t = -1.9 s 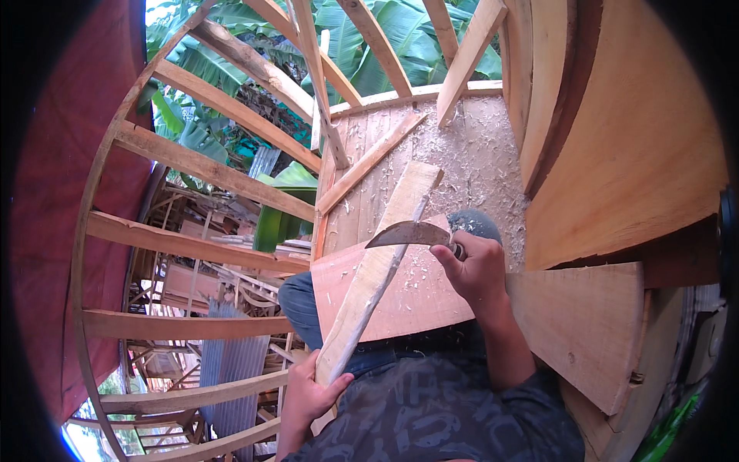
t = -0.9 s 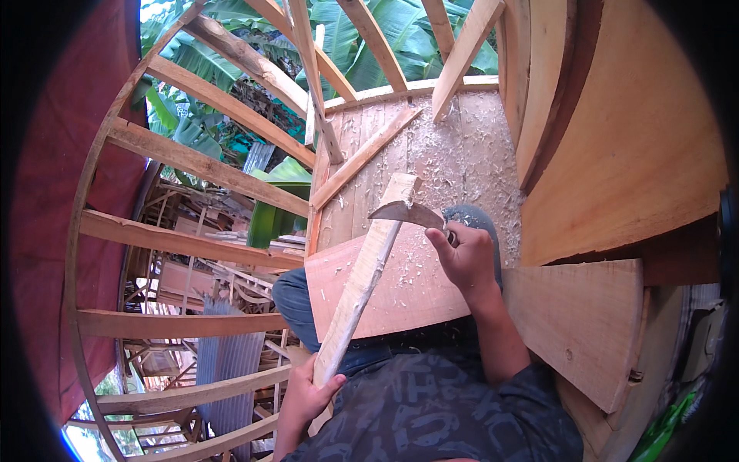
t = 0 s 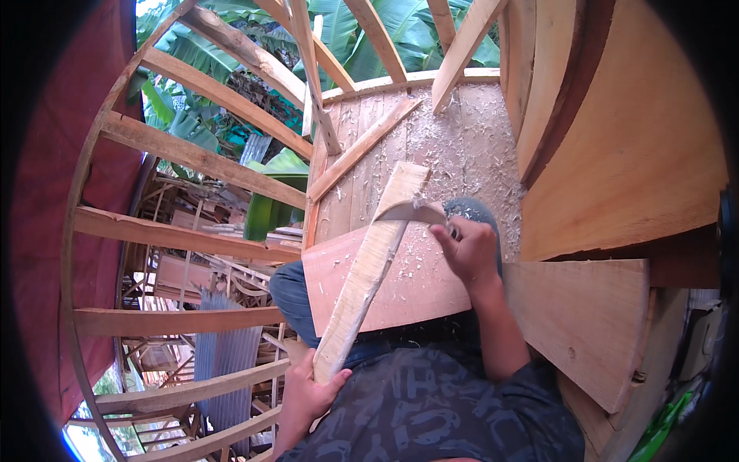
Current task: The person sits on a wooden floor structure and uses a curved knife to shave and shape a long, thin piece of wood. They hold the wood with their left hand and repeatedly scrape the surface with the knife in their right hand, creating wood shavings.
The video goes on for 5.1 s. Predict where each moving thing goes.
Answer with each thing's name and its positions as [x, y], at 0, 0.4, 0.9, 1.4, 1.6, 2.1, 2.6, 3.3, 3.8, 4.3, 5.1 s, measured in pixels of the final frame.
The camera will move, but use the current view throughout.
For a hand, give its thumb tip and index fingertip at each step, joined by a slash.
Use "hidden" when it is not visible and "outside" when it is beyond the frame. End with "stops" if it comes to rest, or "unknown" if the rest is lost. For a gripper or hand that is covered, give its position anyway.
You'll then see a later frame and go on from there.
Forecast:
curved knife: [420, 213] [415, 214] [419, 213] [429, 191] [437, 192] [405, 203] [403, 217] [435, 206] [433, 195] [454, 196] [461, 198]
long thin pale wooden slat: [368, 270] [365, 275] [370, 276] [358, 267] [358, 265] [348, 254] [343, 243] [368, 251] [371, 250] [376, 247] [377, 247]
left hand: [350, 371]/[331, 357] [347, 372]/[332, 358] [348, 374]/[335, 359] [329, 361]/[329, 350] [326, 357]/[326, 348] [314, 345]/[310, 337] [310, 335]/[314, 332] [321, 334]/[317, 323] [324, 333]/[319, 326] [327, 330]/[330, 332] [322, 326]/[319, 334]
right hand: [424, 231]/[454, 241] [415, 236]/[443, 247] [420, 231]/[441, 243] [429, 238]/[431, 235] [440, 253]/[437, 250] [424, 253]/[416, 257] [418, 263]/[419, 254] [432, 252]/[439, 241] [436, 242]/[433, 245] [445, 239]/[454, 235] [451, 236]/[459, 238]

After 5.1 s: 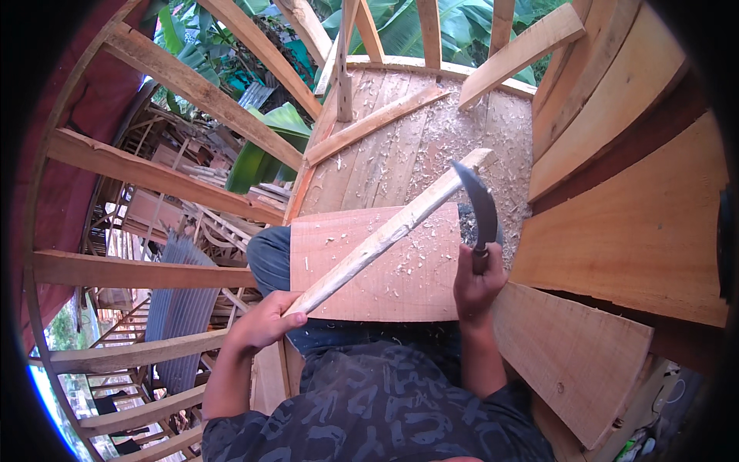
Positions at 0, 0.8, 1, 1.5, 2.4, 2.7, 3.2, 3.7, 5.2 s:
curved knife: [484, 208] [483, 205] [516, 198] [475, 203] [461, 195] [497, 194] [463, 202] [445, 208] [436, 209]
long thin pale wooden slat: [385, 237] [393, 245] [393, 237] [386, 239] [370, 230] [377, 234] [374, 236] [353, 230] [346, 229]
left hand: [311, 315]/[300, 318] [312, 320]/[308, 317] [310, 318]/[303, 325] [311, 321]/[307, 309] [300, 320]/[294, 307] [299, 314]/[294, 325] [304, 316]/[296, 305] [287, 316]/[274, 301] [282, 318]/[271, 300]
right hand: [464, 244]/[470, 248] [461, 248]/[468, 248] [479, 240]/[484, 247] [461, 241]/[458, 249] [452, 242]/[455, 249] [469, 234]/[480, 238] [449, 243]/[448, 254] [442, 261]/[436, 267] [433, 260]/[431, 277]

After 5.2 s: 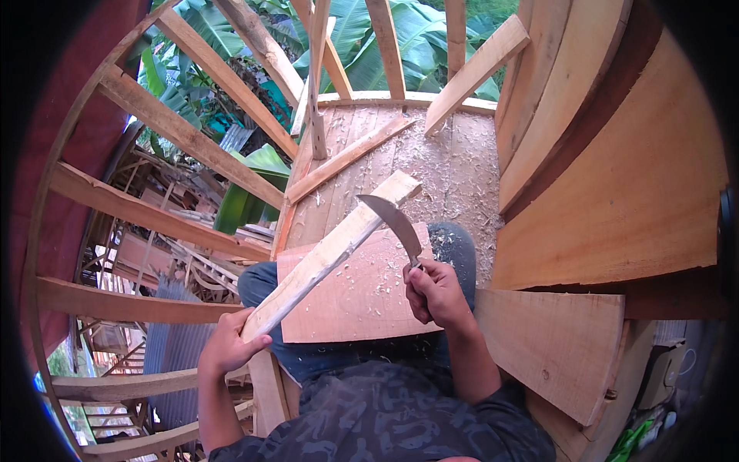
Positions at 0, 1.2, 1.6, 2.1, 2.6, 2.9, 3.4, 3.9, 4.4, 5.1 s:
curved knife: [403, 228] [409, 225] [405, 231] [439, 220] [415, 220] [409, 246] [429, 221] [417, 220] [427, 225] [459, 207]
long thin pale wooden slat: [326, 256] [327, 249] [324, 254] [322, 249] [335, 250] [331, 253] [345, 251] [337, 254] stops
right hand: [405, 273]/[406, 290] [415, 269]/[413, 285] [409, 275]/[412, 290] [434, 262]/[430, 276] [419, 264]/[418, 276] [415, 280]/[417, 288] [421, 265]/[424, 279] [412, 271]/[413, 285] [412, 266]/[422, 283] [435, 252]/[437, 263]

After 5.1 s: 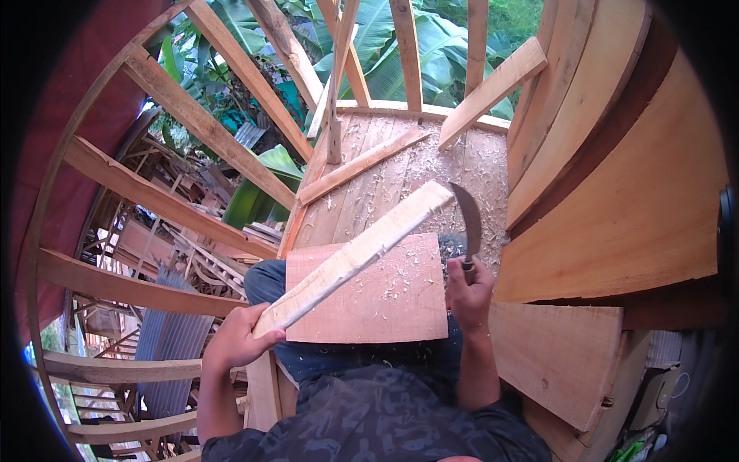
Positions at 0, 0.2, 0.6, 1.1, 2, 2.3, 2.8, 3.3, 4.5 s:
curved knife: [471, 219] [425, 236] [443, 232] [445, 234] [453, 236] [473, 220] [469, 232] [449, 230] [497, 233]
long thin pale wooden slat: [350, 260] [348, 258] [359, 258] [362, 262] [374, 262] [366, 262] [376, 266] [373, 266] [387, 270]
left hand: [290, 336]/[273, 324] [288, 334]/[268, 321] [291, 334]/[273, 322] [294, 335]/[281, 323] [304, 337]/[300, 320] [306, 338]/[300, 339] [308, 342]/[300, 336] [308, 344]/[298, 328] [304, 351]/[298, 356]
right hand: [445, 261]/[446, 273] [414, 281]/[418, 292] [423, 270]/[432, 287] [425, 268]/[436, 285] [433, 265]/[447, 283] [451, 256]/[456, 274] [450, 255]/[455, 274] [428, 268]/[437, 287] [459, 252]/[462, 267]

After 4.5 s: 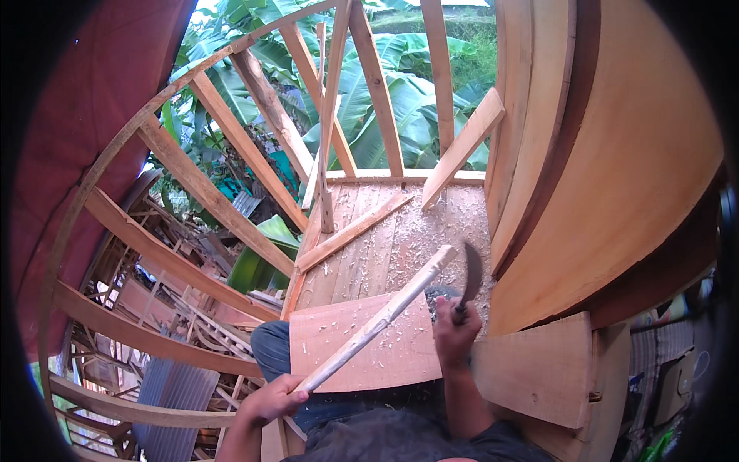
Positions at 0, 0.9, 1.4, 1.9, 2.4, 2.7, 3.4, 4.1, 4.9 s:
curved knife: [473, 277] [450, 273] [437, 272] [441, 273] [426, 276] [419, 280] [413, 280] [411, 278] [396, 292]
long thin pale wooden slat: [379, 321] [291, 306] [252, 307] [305, 287] [360, 310] [367, 316] [364, 318] [364, 316] [347, 304]
left hand: [309, 394]/[304, 401] [291, 365]/[284, 362] [268, 356]/[279, 365] [307, 350]/[299, 351] [337, 364]/[327, 355] [333, 371]/[325, 363] [328, 373]/[315, 373] [324, 372]/[315, 371] [317, 367]/[309, 373]
right hand: [441, 300]/[446, 312] [427, 307]/[434, 316] [419, 310]/[426, 317] [423, 308]/[429, 317] [413, 313]/[417, 320] [411, 313]/[414, 320] [411, 317]/[414, 320] [417, 313]/[408, 320] [411, 318]/[405, 330]

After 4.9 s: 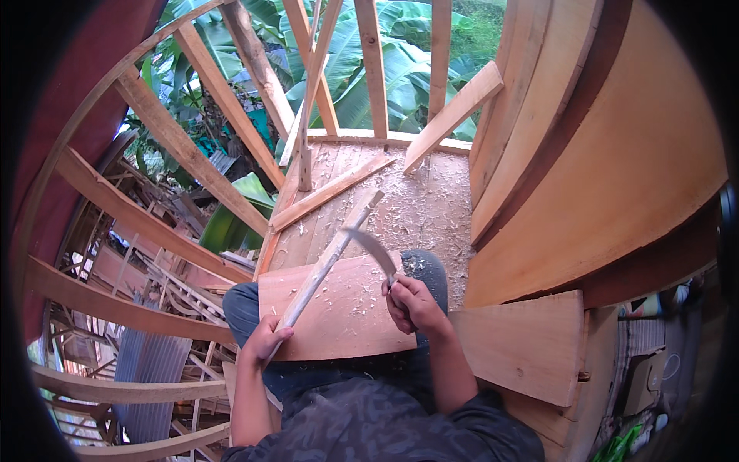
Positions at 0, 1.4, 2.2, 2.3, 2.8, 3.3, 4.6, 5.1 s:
curved knife: [379, 253] [391, 242] [392, 244] [392, 244] [364, 268] [394, 247] [404, 250] [405, 251]
long thin pale wooden slat: [324, 264] [330, 274] [340, 280] [340, 279] [334, 281] [341, 282] [348, 286] [349, 286]
left hand: [293, 332]/[284, 338] [300, 345]/[287, 342] [303, 351]/[292, 342] [303, 350]/[292, 342] [301, 354]/[292, 343] [304, 355]/[294, 342] stops
right hand: [395, 282]/[387, 294] [395, 277]/[391, 291] [392, 280]/[391, 289] [392, 281]/[392, 290] [382, 296]/[380, 311] [395, 283]/[395, 293] [396, 285]/[397, 287] [395, 284]/[401, 282]

